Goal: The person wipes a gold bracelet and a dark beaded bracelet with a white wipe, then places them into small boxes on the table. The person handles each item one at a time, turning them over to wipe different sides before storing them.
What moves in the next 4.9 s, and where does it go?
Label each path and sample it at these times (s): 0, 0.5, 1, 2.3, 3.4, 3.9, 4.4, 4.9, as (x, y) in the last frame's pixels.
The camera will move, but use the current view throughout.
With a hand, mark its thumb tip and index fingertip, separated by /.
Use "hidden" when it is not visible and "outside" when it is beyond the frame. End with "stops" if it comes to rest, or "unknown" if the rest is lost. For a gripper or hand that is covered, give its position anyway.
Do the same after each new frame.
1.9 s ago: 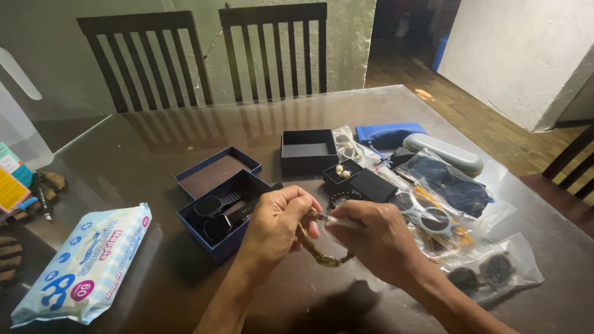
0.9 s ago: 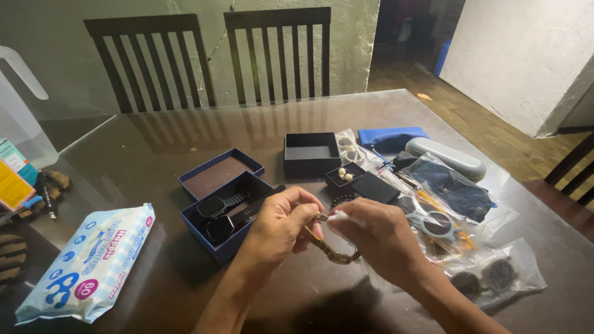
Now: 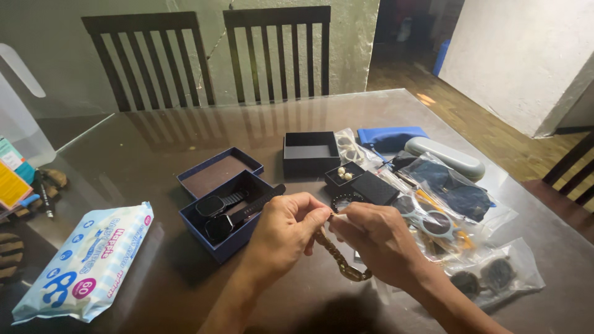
gold metal wristwatch: (338, 258) (337, 256) (337, 260) (336, 250) (338, 257) (335, 257) (334, 254) (317, 244)
white wet wipe: (379, 283) (380, 286) (380, 285) (361, 264) (363, 264) (364, 264) (364, 262) (360, 240)
left hand: (328, 209)/(330, 222) (325, 206)/(328, 224) (330, 214)/(326, 219) (329, 212)/(331, 224) (336, 213)/(335, 231) (337, 212)/(333, 213) (332, 211)/(331, 203) (312, 197)/(314, 193)
right hand: (334, 223)/(339, 230) (336, 229)/(335, 224) (332, 227)/(332, 219) (334, 226)/(338, 210) (335, 226)/(348, 219) (338, 226)/(345, 210) (343, 224)/(340, 213) (364, 201)/(355, 197)

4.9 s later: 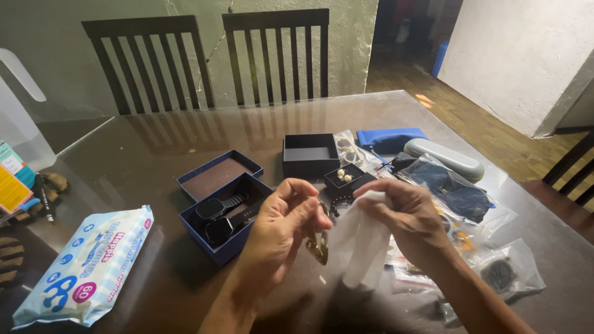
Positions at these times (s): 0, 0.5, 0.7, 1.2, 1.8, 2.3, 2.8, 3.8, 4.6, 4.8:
gold metal wristwatch: (318, 245) (331, 218) (334, 211) (335, 196) (336, 197) (345, 188) (335, 194) (301, 190) (308, 193) (325, 196)
white wet wipe: (361, 241) (366, 258) (370, 260) (357, 263) (352, 268) (358, 261) (358, 266) (348, 226) (367, 204) (370, 205)
left hand: (313, 198)/(315, 194) (303, 194)/(309, 184) (313, 202)/(311, 170) (325, 186)/(311, 135) (325, 175)/(316, 144) (331, 185)/(328, 164) (317, 177)/(341, 172) (328, 198)/(316, 163) (294, 176)/(310, 168) (312, 185)/(328, 168)
right hand: (365, 203)/(356, 198) (349, 209)/(344, 199) (350, 215)/(339, 210) (348, 211)/(334, 212) (340, 219)/(327, 225) (350, 210)/(338, 211) (343, 215)/(330, 215) (389, 189)/(393, 166) (390, 189)/(388, 190) (388, 189)/(393, 181)

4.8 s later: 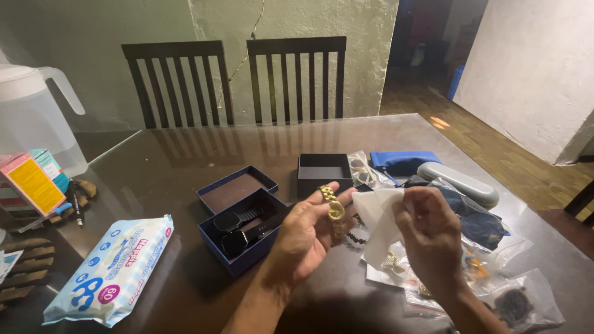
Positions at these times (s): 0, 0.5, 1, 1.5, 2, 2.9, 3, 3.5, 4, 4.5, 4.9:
gold metal wristwatch: (336, 212) (335, 196) (343, 204) (358, 201) (336, 193) (329, 189) (330, 190) (323, 184) (331, 194) (333, 185) (334, 199)
white wet wipe: (379, 223) (358, 240) (372, 238) (377, 237) (359, 224) (347, 219) (347, 220) (336, 225) (346, 226) (353, 222) (357, 224)
left hand: (324, 201)/(339, 185) (336, 200)/(343, 180) (331, 198)/(348, 184) (355, 213)/(373, 189) (330, 199)/(346, 181) (328, 189)/(343, 174) (328, 195)/(342, 178) (322, 192)/(332, 173) (326, 196)/(341, 177) (335, 198)/(348, 180) (338, 200)/(349, 184)
right hand: (396, 208)/(402, 201) (357, 228)/(342, 208) (377, 216)/(373, 198) (370, 215)/(373, 205) (348, 199)/(345, 188) (344, 193)/(339, 179) (341, 197)/(336, 182) (332, 203)/(325, 190) (345, 194)/(337, 178) (348, 190)/(341, 178) (342, 195)/(337, 185)

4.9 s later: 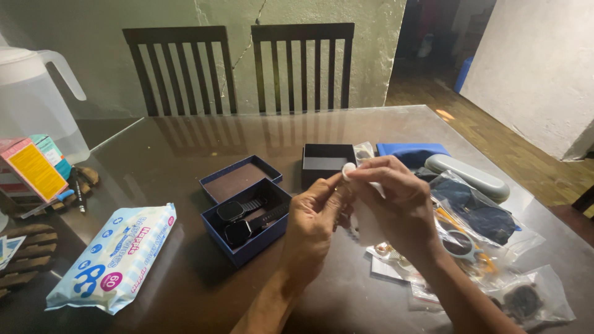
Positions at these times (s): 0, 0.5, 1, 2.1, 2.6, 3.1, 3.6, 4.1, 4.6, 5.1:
gold metal wristwatch: (344, 187) (346, 193) (354, 193) (355, 177) (352, 175) (350, 178) (347, 181) (345, 183) (350, 177) (351, 179)
white wet wipe: (367, 213) (375, 213) (378, 215) (372, 227) (367, 225) (372, 217) (374, 218) (374, 224) stops
left hand: (348, 189)/(360, 173) (347, 191)/(362, 179) (356, 194)/(364, 192) (357, 195)/(364, 178) (352, 195)/(358, 174) (359, 202)/(363, 175) (359, 206)/(365, 177) (350, 202)/(356, 173) (353, 213)/(367, 176) (354, 219)/(365, 177)
right hand: (353, 184)/(348, 173) (362, 183)/(357, 178) (364, 182)/(360, 175) (352, 192)/(356, 191) (349, 190)/(351, 190) (362, 179)/(361, 182) (363, 177)/(363, 180) (355, 189)/(355, 187) (355, 184)/(358, 189) (356, 181)/(360, 184)

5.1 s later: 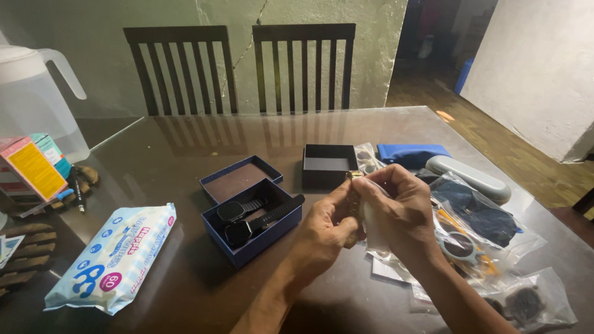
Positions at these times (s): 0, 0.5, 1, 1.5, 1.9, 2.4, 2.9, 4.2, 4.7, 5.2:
gold metal wristwatch: (353, 179) (355, 182) (350, 181) (355, 180) (348, 185) (347, 180) (351, 181) (344, 179) (358, 184) (348, 190)
white wet wipe: (374, 227) (377, 228) (372, 228) (375, 226) (369, 226) (370, 224) (370, 227) (373, 229) (370, 221) (359, 218)
left hand: (355, 220)/(367, 178) (360, 224)/(370, 181) (352, 222)/(359, 175) (350, 222)/(361, 176) (348, 207)/(359, 182) (350, 202)/(357, 178) (350, 203)/(353, 181) (360, 225)/(356, 181) (348, 202)/(374, 205) (337, 198)/(364, 190)
right hand: (358, 181)/(361, 185) (363, 185)/(367, 191) (353, 192)/(356, 195) (366, 186)/(366, 188) (354, 193)/(357, 195) (355, 191)/(355, 191) (353, 194)/(359, 194) (360, 198)/(349, 198) (360, 195)/(356, 190) (356, 194)/(356, 185)

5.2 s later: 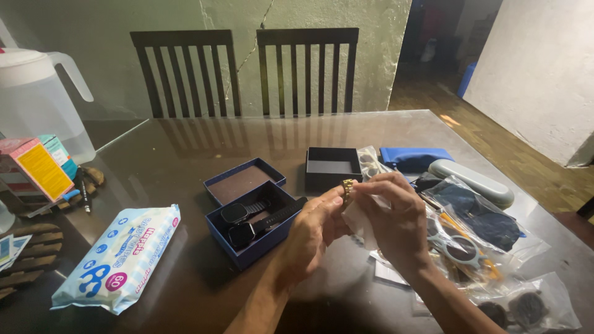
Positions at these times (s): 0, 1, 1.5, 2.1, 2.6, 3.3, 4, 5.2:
gold metal wristwatch: (348, 191) (339, 184) (333, 187) (334, 180) (340, 185) (344, 183) (348, 183) (353, 182)
white wet wipe: (359, 219) (351, 231) (355, 251) (368, 221) (366, 216) (358, 217) (361, 221) (364, 223)
left hand: (337, 199)/(364, 190) (335, 188)/(347, 173) (329, 187)/(341, 174) (328, 187)/(339, 174) (335, 194)/(342, 181) (343, 196)/(349, 180) (345, 200)/(351, 185) (351, 197)/(362, 183)
right hand: (356, 195)/(356, 186) (343, 202)/(348, 197) (335, 233)/(334, 230) (369, 187)/(365, 180) (361, 192)/(362, 184) (354, 198)/(356, 191) (356, 194)/(359, 190) (355, 197)/(360, 195)

